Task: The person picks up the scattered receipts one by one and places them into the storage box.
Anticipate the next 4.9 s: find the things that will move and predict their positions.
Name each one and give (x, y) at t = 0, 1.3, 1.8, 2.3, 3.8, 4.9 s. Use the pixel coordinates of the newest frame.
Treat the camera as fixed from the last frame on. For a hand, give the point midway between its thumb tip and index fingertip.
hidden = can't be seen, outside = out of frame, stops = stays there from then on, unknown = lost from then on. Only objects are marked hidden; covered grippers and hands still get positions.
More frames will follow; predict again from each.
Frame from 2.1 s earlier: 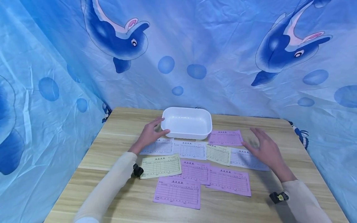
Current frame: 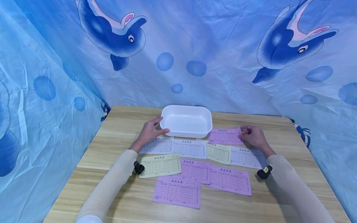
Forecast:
pink receipt: (226, 136) (235, 128) (236, 120) (231, 111) (188, 112) (181, 123)
right hand: (239, 133) (249, 126) (253, 118) (247, 109) (201, 110) (190, 118)

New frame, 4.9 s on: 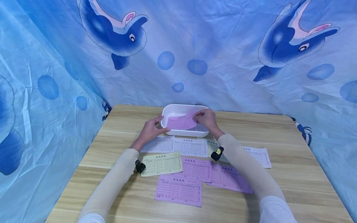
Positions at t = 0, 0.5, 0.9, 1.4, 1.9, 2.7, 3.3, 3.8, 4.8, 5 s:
white receipt: (258, 157) (258, 157) (258, 157) (258, 157) (258, 157) (258, 157) (251, 159) (255, 154) (252, 136) (250, 132)
right hand: (191, 117) (196, 113) (209, 111) (240, 122) (266, 136) (266, 151) (265, 153) (272, 153) (271, 138) (268, 134)

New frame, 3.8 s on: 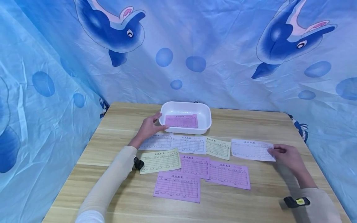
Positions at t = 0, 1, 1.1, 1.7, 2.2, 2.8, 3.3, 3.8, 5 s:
white receipt: (253, 151) (250, 132) (248, 129) (236, 120) (218, 112) (199, 107) (189, 107) (183, 113) (181, 121)
right hand: (269, 150) (268, 135) (266, 132) (253, 121) (234, 112) (213, 107) (201, 106) (194, 110) (196, 108)

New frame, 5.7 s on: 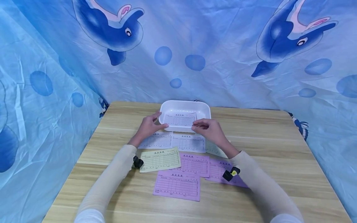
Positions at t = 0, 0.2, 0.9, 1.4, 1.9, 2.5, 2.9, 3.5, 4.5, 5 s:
yellow receipt: (160, 160) (160, 160) (160, 160) (160, 160) (161, 160) (166, 158) (172, 155) (178, 148) (187, 117) (187, 105)
right hand: (189, 127) (185, 133) (174, 149) (172, 153) (174, 154) (179, 152) (184, 149) (192, 142) (203, 115) (202, 104)

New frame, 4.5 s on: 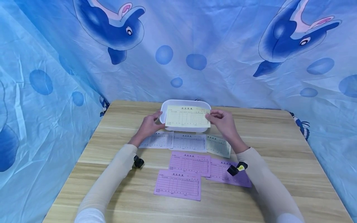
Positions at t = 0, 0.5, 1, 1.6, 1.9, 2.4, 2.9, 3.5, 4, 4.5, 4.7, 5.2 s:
yellow receipt: (188, 116) (189, 105) (184, 108) (181, 112) (180, 114) (181, 120) stops
right hand: (204, 114) (204, 103) (197, 105) (192, 108) (190, 110) (192, 109) (204, 108) (209, 130) (203, 153) (201, 170) (199, 174) (197, 177)

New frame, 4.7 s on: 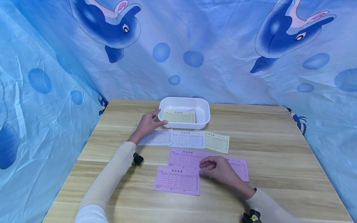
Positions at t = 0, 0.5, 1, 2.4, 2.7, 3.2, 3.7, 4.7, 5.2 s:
pink receipt: (177, 180) (177, 180) (177, 181) (187, 173) (186, 174) (188, 167) (189, 154) (190, 113) (186, 106)
right hand: (197, 170) (196, 173) (195, 175) (197, 161) (197, 163) (200, 160) (202, 144) (205, 108) (199, 102)

